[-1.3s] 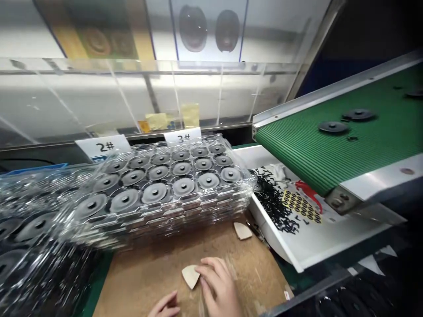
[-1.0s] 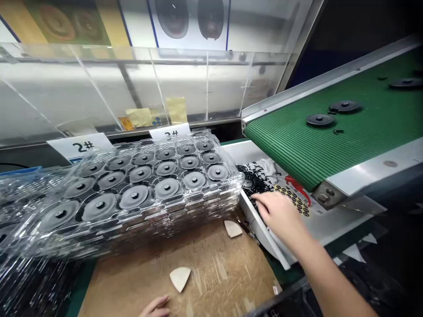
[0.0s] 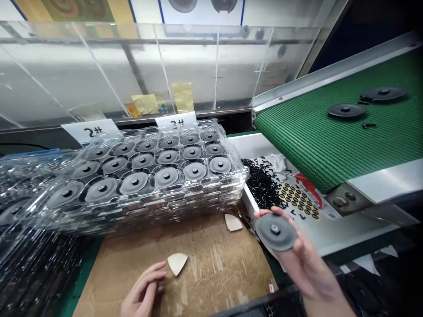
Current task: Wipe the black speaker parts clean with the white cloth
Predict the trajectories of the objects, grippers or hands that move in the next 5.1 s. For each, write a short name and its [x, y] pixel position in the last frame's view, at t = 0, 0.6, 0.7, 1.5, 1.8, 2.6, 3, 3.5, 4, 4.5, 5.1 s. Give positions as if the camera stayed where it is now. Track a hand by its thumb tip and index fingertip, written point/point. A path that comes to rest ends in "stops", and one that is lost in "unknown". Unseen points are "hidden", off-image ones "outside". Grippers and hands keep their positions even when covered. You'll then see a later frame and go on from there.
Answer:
black speaker part: [275, 232] [144, 300] [114, 304] [110, 301] [97, 316] outside [128, 297] [132, 296] outside outside outside
white triangular wiping cloth: [176, 263] [176, 263] [176, 263] outside outside [170, 255] [184, 267] [172, 279] [118, 289] outside outside
left hand: [165, 276]/[169, 274] outside/[142, 266] outside/[123, 271] [98, 310]/[123, 273] outside/[119, 278] outside/[127, 278] [100, 311]/[135, 267] [117, 306]/[139, 271] outside/[144, 293] outside/[133, 288] outside/[125, 279]
right hand: [295, 241]/[270, 211] outside/[170, 268] [162, 294]/[172, 255] outside/[77, 311] outside [163, 258]/[158, 251] [180, 277]/[180, 259] [166, 283]/[164, 277] outside/[104, 310] outside outside

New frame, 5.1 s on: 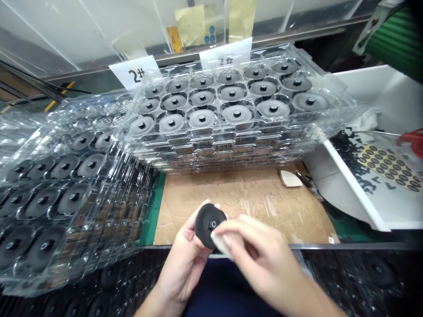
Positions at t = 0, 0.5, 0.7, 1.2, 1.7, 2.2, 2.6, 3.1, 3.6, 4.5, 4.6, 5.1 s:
black speaker part: [211, 225] [207, 221] [208, 221] [208, 225] [212, 231] [216, 239] [215, 231] [215, 227] [207, 225] [210, 253] [207, 252] [214, 251]
white triangular wiping cloth: [222, 243] [237, 218] [234, 228] [201, 243] [217, 249] [250, 233] [222, 219] [246, 215] [198, 246] [239, 211] [231, 224] [211, 233]
left hand: [207, 228]/[207, 201] [192, 223]/[202, 202] [197, 229]/[207, 203] [206, 246]/[209, 206] [203, 243]/[211, 210] [208, 258]/[220, 217] [206, 243]/[215, 214] [204, 228]/[216, 210] [210, 245]/[213, 216] [201, 263]/[217, 224] [202, 262]/[215, 223] [211, 251]/[222, 230]
right hand: [231, 243]/[216, 238] [237, 217]/[231, 212] [236, 226]/[229, 222] [218, 251]/[200, 244] [233, 257]/[215, 256] [253, 241]/[242, 226] [235, 219]/[224, 213] [242, 218]/[236, 209] [214, 245]/[196, 234] [241, 214]/[232, 205] [239, 220]/[232, 215] [221, 243]/[202, 238]

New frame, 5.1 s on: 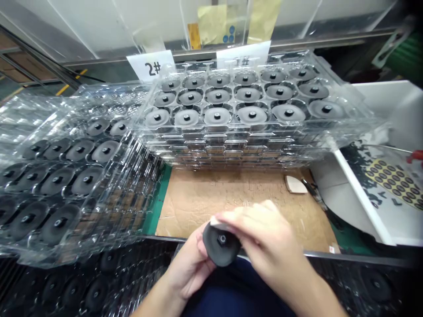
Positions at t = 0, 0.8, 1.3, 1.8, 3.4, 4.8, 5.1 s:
black speaker part: [221, 242] [200, 231] [206, 225] [212, 230] [207, 221] [223, 255] [217, 252]
white triangular wiping cloth: [221, 224] [226, 222] [206, 247] [224, 227] [249, 231] [222, 215] [234, 222]
left hand: [219, 241]/[229, 223] [193, 243]/[201, 207] [208, 237]/[210, 207] [206, 241]/[211, 210] [201, 232]/[202, 200] [222, 267]/[232, 229] [214, 255]/[228, 230]
right hand: [231, 233]/[212, 228] [233, 220]/[226, 217] [211, 238]/[193, 233] [233, 236]/[216, 229] [253, 230]/[245, 222] [241, 226]/[223, 219] [242, 219]/[235, 215]

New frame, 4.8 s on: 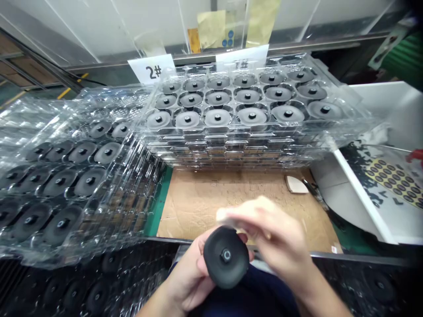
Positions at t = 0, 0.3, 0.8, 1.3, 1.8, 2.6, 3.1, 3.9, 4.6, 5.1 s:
black speaker part: [226, 256] [220, 254] [225, 261] [216, 246] [217, 246] [230, 281] [225, 265] [212, 252] [215, 244] [209, 227]
white triangular wiping cloth: [225, 217] [235, 225] [227, 248] [259, 243] [212, 230] [216, 239] [254, 219] [255, 230] [256, 256] [191, 247]
left hand: [226, 268]/[234, 231] [218, 256]/[230, 232] [223, 258]/[238, 236] [207, 267]/[218, 218] [221, 240]/[221, 217] [234, 265]/[249, 261] [224, 260]/[240, 236] [200, 270]/[221, 221] [204, 261]/[220, 221] [213, 251]/[215, 219]
right hand: [244, 227]/[226, 220] [244, 221]/[237, 217] [236, 251]/[214, 252] [263, 241]/[253, 230] [221, 240]/[204, 231] [235, 236]/[219, 234] [256, 228]/[247, 218] [264, 230]/[256, 220] [256, 248]/[245, 241] [215, 252]/[197, 240]

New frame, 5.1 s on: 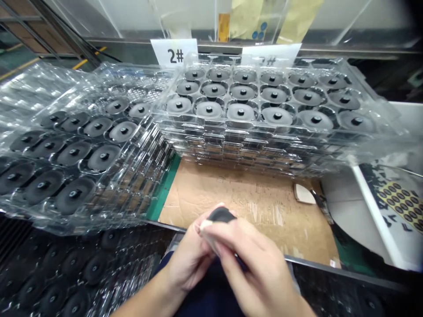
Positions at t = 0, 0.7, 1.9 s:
black speaker part: [221, 218] [230, 252] [236, 236]
white triangular wiping cloth: [208, 234] [233, 210] [231, 211]
left hand: [226, 242]/[227, 212] [216, 243]/[243, 229] [245, 274]/[217, 190]
right hand: [228, 243]/[212, 229] [241, 210]/[234, 204] [253, 243]/[248, 233]

